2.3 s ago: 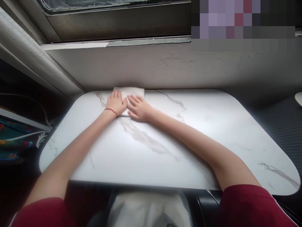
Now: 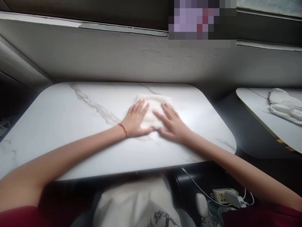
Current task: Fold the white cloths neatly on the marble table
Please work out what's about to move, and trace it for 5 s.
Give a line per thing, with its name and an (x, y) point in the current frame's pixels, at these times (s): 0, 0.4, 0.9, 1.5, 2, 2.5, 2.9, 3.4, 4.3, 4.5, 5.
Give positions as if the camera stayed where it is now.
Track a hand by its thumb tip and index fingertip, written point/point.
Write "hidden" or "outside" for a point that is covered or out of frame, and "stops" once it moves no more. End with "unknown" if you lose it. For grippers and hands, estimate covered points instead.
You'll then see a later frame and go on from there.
folded white cloth: (153, 111) (158, 92) (161, 94) (194, 136) (194, 122) (186, 92) (184, 90) (198, 106) (168, 100) (164, 95) (161, 90)
left hand: (154, 129)/(150, 105) (159, 105)/(155, 87) (159, 94)/(157, 91) (186, 126)/(185, 128) (184, 113)/(186, 112) (180, 89)/(181, 87) (175, 88)/(177, 87) (187, 108)/(187, 108) (159, 104)/(162, 97) (153, 99)/(158, 93) (146, 95)/(157, 89)
right hand: (158, 129)/(153, 112) (161, 105)/(158, 93) (170, 98)/(163, 96) (182, 134)/(190, 122) (181, 118)/(186, 107) (178, 91)/(183, 82) (177, 88)/(181, 80) (187, 107)/(191, 95) (160, 100)/(164, 89) (155, 95)/(161, 84) (153, 89)/(159, 81)

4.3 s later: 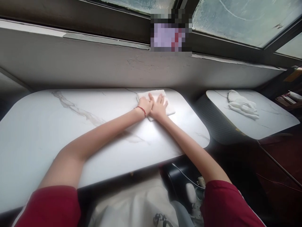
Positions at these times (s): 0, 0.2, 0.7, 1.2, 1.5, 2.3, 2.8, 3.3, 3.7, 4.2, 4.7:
folded white cloth: (155, 104) (151, 100) (148, 96) (149, 95) (148, 94) (151, 143) (125, 116) (110, 97) (112, 113) (93, 158) (51, 163)
left hand: (147, 108)/(150, 102) (141, 104)/(146, 98) (135, 100)/(144, 94) (137, 101)/(144, 93) (138, 99)/(144, 93) (138, 142)/(144, 138) (119, 116)/(117, 113) (100, 99)/(102, 94) (99, 117)/(102, 112) (78, 161)/(76, 139) (19, 169)/(20, 150)
right hand: (148, 105)/(150, 94) (143, 100)/(147, 90) (141, 94)/(146, 88) (141, 94)/(146, 87) (142, 94)/(146, 86) (144, 150)/(146, 129) (123, 122)/(119, 110) (102, 100)/(101, 90) (109, 119)/(100, 111) (95, 178)/(82, 160) (44, 184)/(28, 167)

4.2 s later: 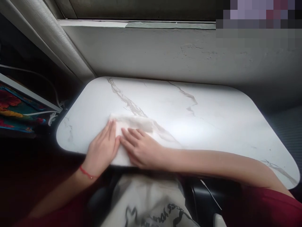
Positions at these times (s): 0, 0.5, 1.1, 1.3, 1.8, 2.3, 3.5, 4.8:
folded white cloth: (127, 137) (100, 130) (107, 95) (112, 85) (112, 87) (89, 121) (125, 83) (163, 94)
left hand: (117, 136)/(118, 118) (84, 127)/(86, 115) (99, 94)/(99, 84) (104, 85)/(105, 77) (104, 87)/(105, 79) (79, 117)/(80, 109) (124, 79)/(122, 77) (155, 89)/(154, 85)
right hand: (127, 154)/(120, 136) (95, 143)/(89, 128) (100, 103)/(100, 93) (105, 93)/(106, 85) (105, 96)/(106, 87) (82, 133)/(83, 117) (124, 90)/(123, 84) (155, 100)/(158, 94)

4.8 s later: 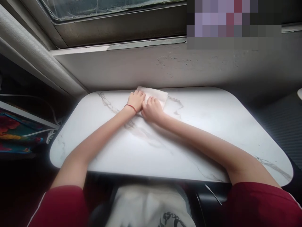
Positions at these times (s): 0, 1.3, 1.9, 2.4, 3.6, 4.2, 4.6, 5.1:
folded white cloth: (150, 102) (166, 137) (197, 114) (190, 97) (230, 159) (227, 109) (213, 96) (212, 105)
left hand: (142, 99)/(142, 95) (161, 142)/(163, 135) (194, 111)/(191, 102) (189, 93)/(187, 87) (233, 168)/(223, 147) (227, 111)/(220, 98) (211, 97)/(207, 87) (210, 109)/(206, 96)
right hand: (143, 109)/(146, 103) (172, 152)/(162, 143) (198, 118)/(195, 104) (193, 96)/(191, 88) (237, 159)/(232, 137) (227, 105)/(228, 95) (213, 92)/(214, 83) (212, 103)/(215, 92)

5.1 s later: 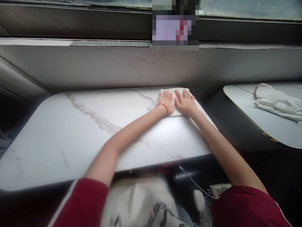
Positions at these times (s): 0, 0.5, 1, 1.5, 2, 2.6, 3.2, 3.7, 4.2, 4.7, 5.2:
folded white cloth: (176, 102) (177, 134) (155, 104) (146, 95) (145, 96) (148, 131) (125, 119) (110, 100) (110, 102) (116, 143) (95, 139)
left hand: (174, 105)/(171, 94) (174, 141)/(181, 129) (153, 108)/(153, 97) (141, 93)/(142, 88) (140, 93)/(140, 86) (143, 124)/(142, 115) (121, 113)/(124, 105) (104, 97)/(106, 93) (104, 97)/(106, 92) (108, 136)/(111, 124) (84, 138)/(88, 125)
right hand: (175, 100)/(177, 91) (177, 133)/(177, 116) (154, 103)/(155, 94) (144, 94)/(146, 85) (144, 94)/(145, 86) (144, 126)/(146, 112) (122, 117)/(126, 104) (107, 99)/(109, 89) (107, 100)/(109, 89) (111, 143)/(114, 124) (85, 148)/(84, 136)

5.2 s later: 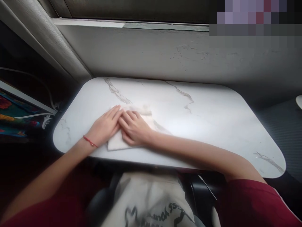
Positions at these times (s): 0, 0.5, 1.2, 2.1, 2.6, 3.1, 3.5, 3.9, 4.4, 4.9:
folded white cloth: (129, 125) (108, 110) (108, 88) (97, 122) (110, 129) (134, 90) (135, 93) (147, 135) (167, 119) (174, 91)
left hand: (120, 121)/(123, 110) (98, 105)/(101, 99) (102, 81)/(105, 79) (89, 114)/(92, 104) (101, 121)/(104, 110) (130, 83)/(130, 80) (131, 88)/(131, 83) (140, 126)/(142, 113) (162, 110)/(161, 103) (170, 84)/(168, 80)
right hand: (121, 131)/(119, 120) (100, 114)/(95, 103) (100, 89)/(100, 82) (87, 128)/(87, 113) (100, 136)/(100, 118) (126, 94)/(128, 84) (130, 99)/(129, 88) (142, 142)/(139, 122) (162, 124)/(158, 108) (167, 94)/(166, 83)

